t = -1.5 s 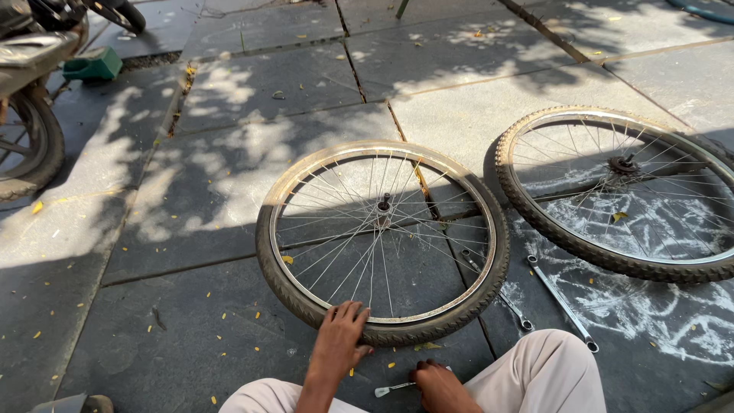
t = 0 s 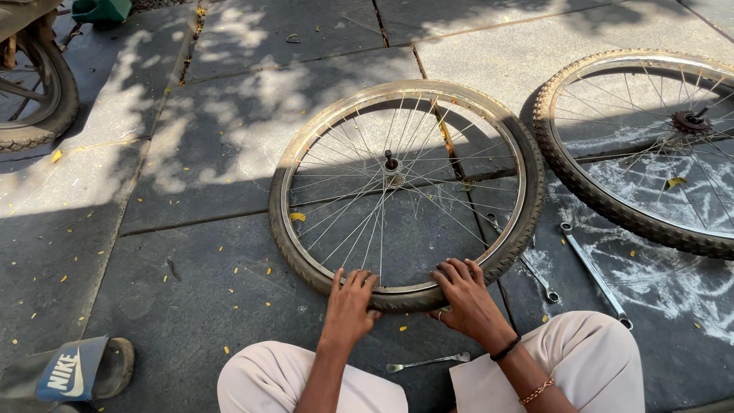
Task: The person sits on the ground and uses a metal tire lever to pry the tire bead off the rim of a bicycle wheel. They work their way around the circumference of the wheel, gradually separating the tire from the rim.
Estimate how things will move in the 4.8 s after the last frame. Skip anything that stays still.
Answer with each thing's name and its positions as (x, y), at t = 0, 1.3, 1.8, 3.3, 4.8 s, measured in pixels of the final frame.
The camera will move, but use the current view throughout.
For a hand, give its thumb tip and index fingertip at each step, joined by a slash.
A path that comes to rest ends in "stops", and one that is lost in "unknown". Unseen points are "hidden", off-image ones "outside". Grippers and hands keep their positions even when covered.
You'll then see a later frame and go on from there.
left hand: (378, 315)/(376, 277) (361, 310)/(363, 278) (384, 303)/(386, 290) (397, 303)/(396, 283) (396, 314)/(393, 277)
right hand: (431, 315)/(431, 270) (425, 317)/(422, 281) (426, 302)/(421, 290) (419, 309)/(419, 277) (424, 314)/(425, 281)

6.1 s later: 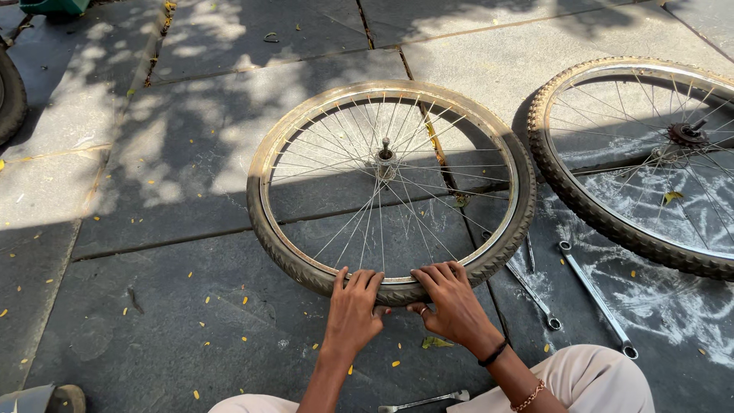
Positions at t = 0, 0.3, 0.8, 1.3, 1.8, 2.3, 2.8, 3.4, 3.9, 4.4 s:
bicycle wheel with plain hub: (391, 189) (377, 183) (378, 183) (382, 177) (377, 176) (380, 176) (383, 175) (380, 169) stops
left hand: (384, 310)/(380, 275) (385, 319)/(388, 281) (381, 305)/(382, 289) (381, 295)/(376, 262) (382, 306)/(379, 270) (390, 303)/(393, 266) (386, 301)/(392, 268) (379, 295)/(369, 273) (367, 307)/(364, 261) (360, 300)/(358, 273)
right hand: (412, 308)/(415, 272) (412, 316)/(412, 279) (416, 306)/(408, 286) (406, 294)/(416, 258) (404, 303)/(409, 268) (425, 290)/(426, 256) (435, 288)/(436, 253) (405, 286)/(415, 266) (388, 306)/(397, 269) (393, 302)/(403, 274)

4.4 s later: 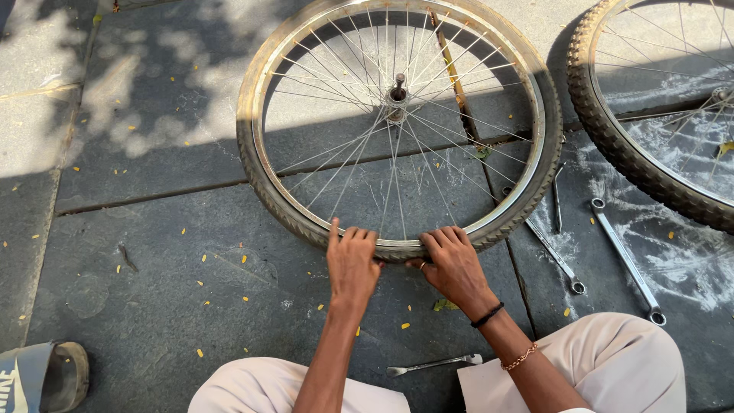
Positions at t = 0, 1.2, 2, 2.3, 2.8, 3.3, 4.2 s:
bicycle wheel with plain hub: (399, 120) (403, 131) (436, 141) (436, 141) (436, 141) (415, 145) (412, 174)
metal tire lever: (435, 365) (435, 365) (435, 365) (434, 366) (430, 334) (452, 295) (445, 308)
left hand: (375, 263)/(373, 235) (413, 273)/(402, 234) (453, 357)/(434, 364) (509, 355)/(476, 369) (370, 240)/(353, 259) (374, 230)/(365, 230) (393, 265)/(391, 250)
right hand: (411, 265)/(421, 237) (418, 285)/(423, 269) (436, 331)/(435, 319) (441, 364)/(440, 334) (438, 345)/(441, 335) (457, 301)/(451, 300) (449, 338)/(450, 301)

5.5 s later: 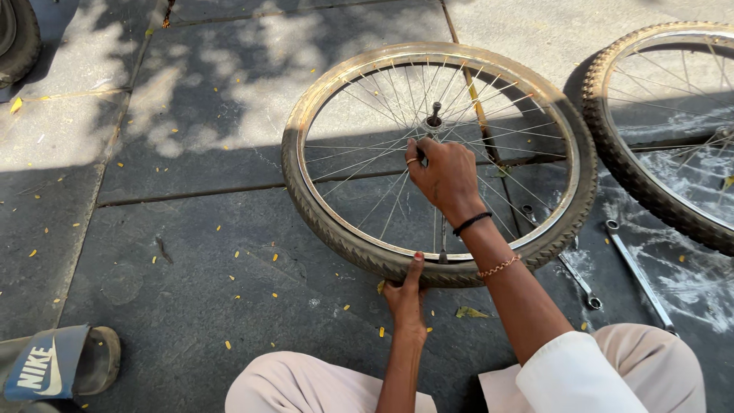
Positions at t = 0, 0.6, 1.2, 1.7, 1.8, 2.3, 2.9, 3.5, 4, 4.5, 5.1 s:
metal tire lever: (576, 241) (576, 241) (576, 241) (576, 241) (576, 241) (576, 241) (603, 215) (543, 253) (495, 297) (484, 292) (468, 294)
left hand: (421, 257)/(406, 255) (416, 257)/(402, 259) (413, 256)/(398, 259) (409, 248)/(389, 251) (391, 244)/(372, 244) (375, 255)/(355, 253) (377, 252)/(376, 248) (390, 252)/(372, 246) (413, 256)/(372, 259) (421, 265)/(395, 253) (420, 268)/(392, 253)
right hand: (408, 142)/(419, 161) (408, 169)/(419, 179) (424, 238)/(444, 217) (466, 216)/(481, 215) (527, 227)/(537, 228) (587, 243)/(598, 237) (589, 230)/(593, 234) (530, 260)/(516, 263) (490, 308)/(483, 288) (495, 310)/(489, 295) (478, 326)/(472, 298)

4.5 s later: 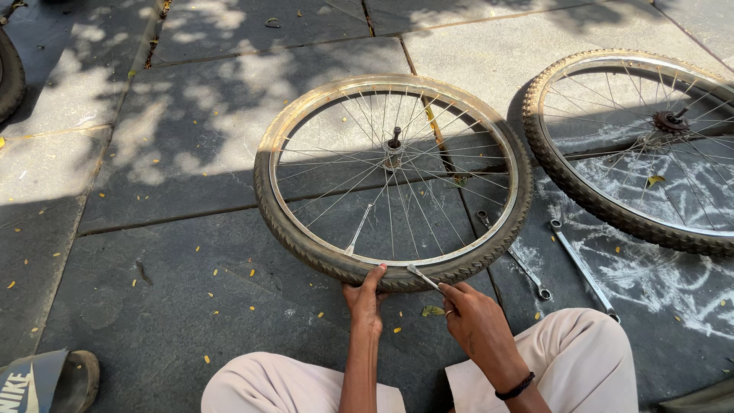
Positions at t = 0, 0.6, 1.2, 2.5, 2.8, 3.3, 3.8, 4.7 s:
metal tire lever: (360, 228) (360, 228) (360, 228) (360, 228) (360, 228) (360, 228) (360, 228) (350, 199)
metal tire lever: (431, 283) (420, 288) (399, 244) (398, 230) (397, 233) (404, 233) stops
left hand: (383, 268)/(362, 260) (382, 270)/(359, 260) (381, 268)/(361, 260) (384, 267)/(368, 267) (385, 267)/(368, 266) (310, 273)/(336, 275) (336, 253)/(313, 247) (335, 239)/(326, 237)
right hand: (447, 302)/(443, 289) (434, 319)/(427, 293) (385, 233)/(408, 253) (392, 237)/(418, 206) (403, 243)/(422, 219) (419, 273)/(429, 258) (474, 317)/(476, 303) (472, 323)/(468, 318)

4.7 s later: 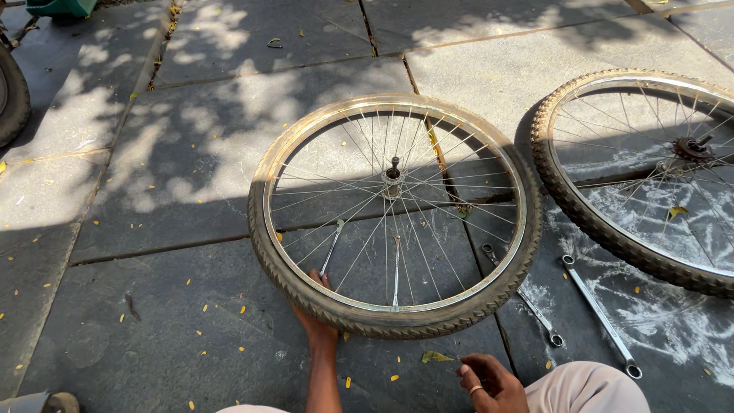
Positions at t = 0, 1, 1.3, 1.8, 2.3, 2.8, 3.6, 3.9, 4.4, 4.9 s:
metal tire lever: (331, 249) (433, 373) (471, 344) (453, 358) (457, 358) (430, 344) (410, 279) (410, 277) (423, 323) (400, 364)
left hand: (325, 275)/(316, 271) (372, 321)/(389, 367) (426, 337)/(431, 350) (413, 321)/(394, 316) (410, 316)/(403, 310) (401, 314)/(399, 311) (397, 318)/(387, 313) (391, 316)/(384, 314) (369, 318)/(351, 315) (378, 317)/(368, 309)
right hand: (469, 369)/(465, 361) (439, 395)/(435, 378) (485, 355)/(478, 362) (457, 373)/(456, 357) (460, 378)/(461, 361) (440, 370)/(438, 352) (391, 204)/(404, 223) (397, 213)/(403, 220) (439, 334)/(457, 331) (410, 385)/(422, 388)

